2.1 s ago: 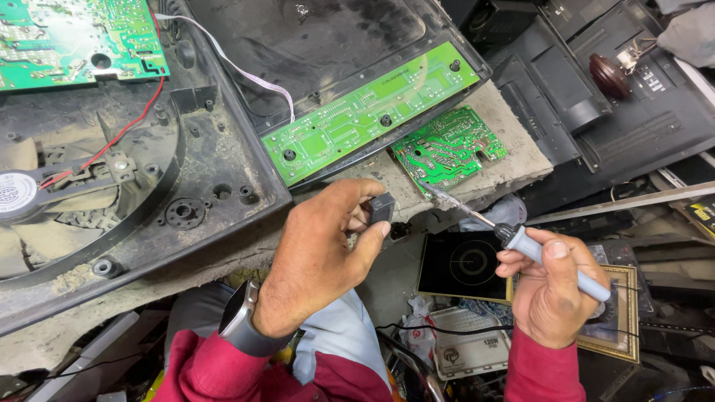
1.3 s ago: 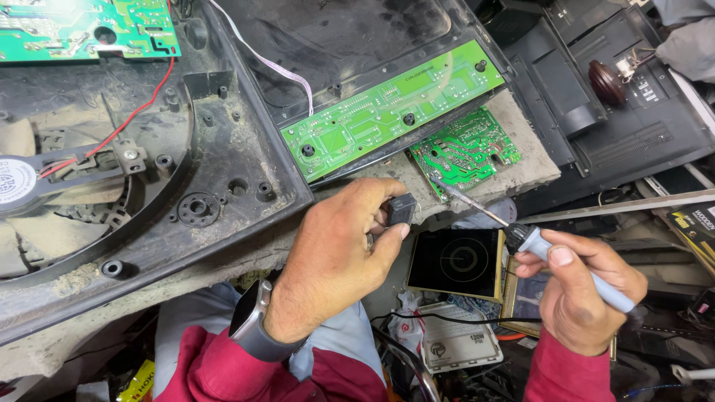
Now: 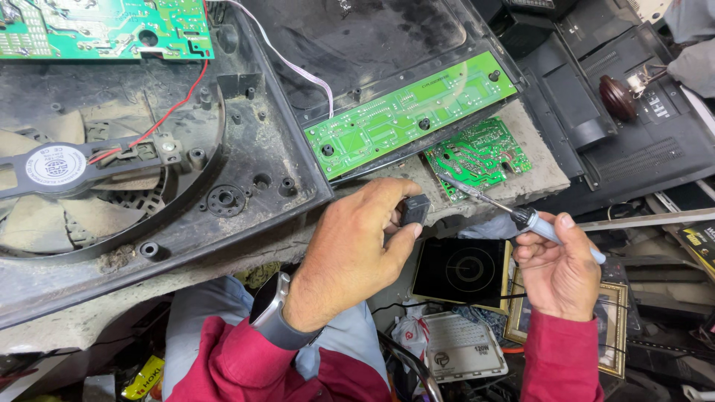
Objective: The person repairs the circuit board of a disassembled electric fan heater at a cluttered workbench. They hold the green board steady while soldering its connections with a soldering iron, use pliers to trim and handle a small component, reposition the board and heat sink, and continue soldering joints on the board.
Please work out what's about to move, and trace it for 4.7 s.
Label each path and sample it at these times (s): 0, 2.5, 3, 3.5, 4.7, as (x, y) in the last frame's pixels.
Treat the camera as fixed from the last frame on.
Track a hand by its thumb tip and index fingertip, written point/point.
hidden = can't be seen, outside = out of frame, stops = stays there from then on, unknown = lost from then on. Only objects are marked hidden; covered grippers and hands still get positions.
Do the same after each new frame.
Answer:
soldering iron with pale blue handle: (528, 220) hidden outside (655, 224) (500, 222)
small black box capacitor: (413, 210) hidden hidden (315, 353) (302, 302)
right hand: (569, 220)/(545, 218) outside outside (701, 370)/(670, 346) (424, 252)/(418, 251)

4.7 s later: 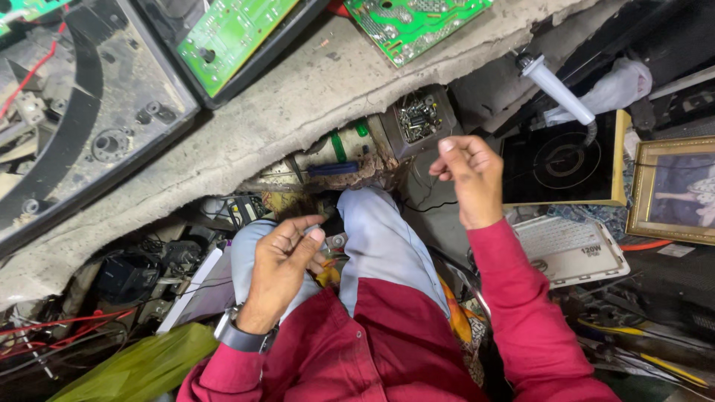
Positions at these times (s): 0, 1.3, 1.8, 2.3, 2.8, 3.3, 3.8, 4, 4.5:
small black box capacitor: (312, 229) (314, 236) (319, 221) (307, 224) (288, 229) (307, 239) (312, 238) (316, 241) (317, 244)
red-handled needle-nose pliers: (337, 8) (337, 8) (343, 27) (349, 49) (449, 205) (361, 219) (365, 231) (366, 225) (353, 235)
left hand: (320, 234)/(323, 222) (318, 246)/(323, 229) (317, 231)/(322, 199) (304, 232)/(309, 202) (274, 228)/(296, 205) (293, 232)/(316, 213) (302, 234)/(323, 219) (304, 235)/(325, 220) (307, 231)/(325, 225)
right hand: (446, 143)/(442, 145) outside outside (426, 89)/(409, 11) (427, 235)/(441, 212) (386, 238)/(374, 196) (375, 241)/(378, 226) (377, 237)/(376, 212) (380, 230)/(363, 203)

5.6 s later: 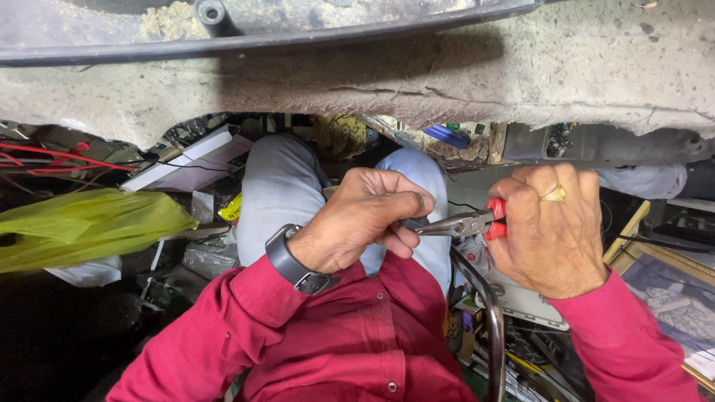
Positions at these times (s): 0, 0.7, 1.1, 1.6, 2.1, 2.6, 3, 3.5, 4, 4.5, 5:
small black box capacitor: (414, 223) (409, 207) (407, 181) (400, 178) (406, 187) (409, 190) (410, 194) (419, 201) (421, 200) (420, 206) (422, 214)
left hand: (422, 200)/(428, 209) (407, 188)/(419, 187) (403, 203)/(419, 173) (399, 188)/(402, 157) (415, 203)/(397, 172) (421, 211)/(399, 178) (418, 217)/(397, 178) (427, 228)/(416, 188) (428, 227)/(419, 189) (429, 235)/(430, 188) (432, 236)/(432, 190)
right hand: (497, 217)/(500, 189) (457, 236)/(474, 205) (453, 239)/(463, 217) (473, 231)/(500, 194) (483, 215)/(503, 184) (476, 212)/(486, 202) (468, 222)/(491, 189) (469, 225)/(484, 188) (471, 223)/(487, 203) (475, 223)/(490, 180) (491, 224)/(508, 186)

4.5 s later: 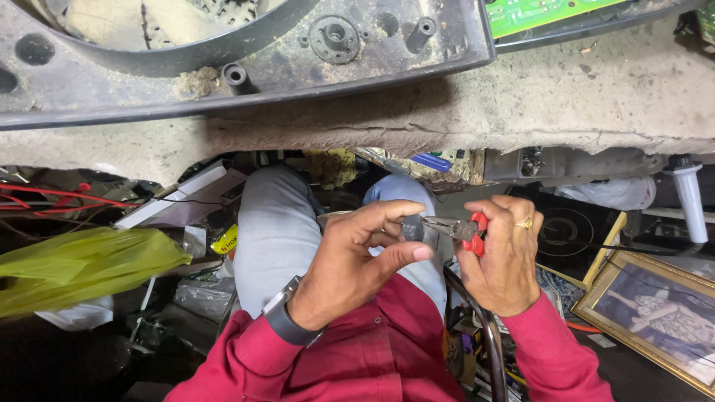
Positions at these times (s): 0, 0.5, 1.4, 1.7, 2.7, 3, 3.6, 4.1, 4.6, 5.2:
small black box capacitor: (412, 228) (415, 234) (420, 222) (428, 198) (438, 69) (458, 62) (480, 80) (511, 110) (523, 58) (358, 70)
red-handled needle-nose pliers: (468, 231) (478, 234) (486, 229) (566, 221) (551, 118) (545, 114) (551, 128) (587, 146) (633, 63) (610, 60)
left hand: (423, 254)/(421, 211) (426, 254)/(423, 212) (425, 245)/(427, 206) (442, 232)/(436, 172) (465, 131)/(450, 4) (467, 116)/(467, 1) (482, 120)/(489, 38) (508, 154)/(511, 73) (534, 114)/outside (390, 127)/outside
right hand: (464, 241)/(475, 200) (479, 241)/(490, 205) (497, 234)/(510, 215) (530, 218)/(564, 189) (522, 137)/(552, 73) (518, 134)/(543, 71) (535, 153)/(550, 89) (587, 166)/(614, 105) (604, 92)/(664, 58) (577, 81)/(590, 65)

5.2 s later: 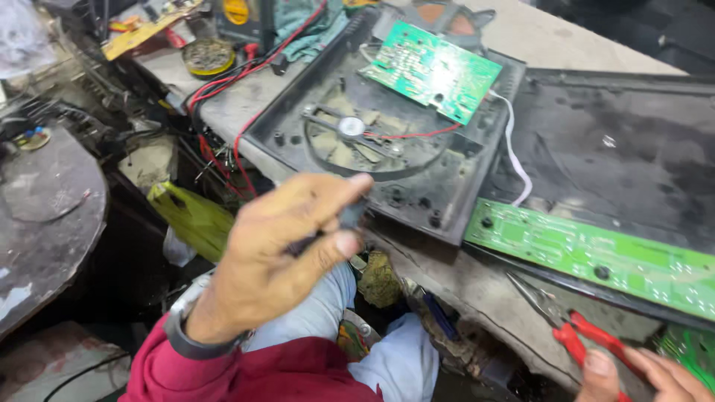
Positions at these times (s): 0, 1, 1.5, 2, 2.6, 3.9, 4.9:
soldering iron with pale blue handle: hidden hidden hidden hidden outside (525, 287) (520, 284)
small black box capacitor: (350, 214) hidden hidden hidden (342, 123) (364, 135) (363, 135)

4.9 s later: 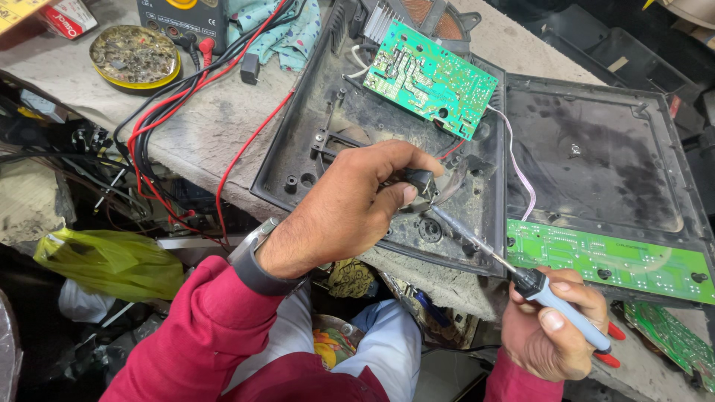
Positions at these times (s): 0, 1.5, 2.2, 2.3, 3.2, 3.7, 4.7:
small black box capacitor: (418, 181) (423, 188) stops

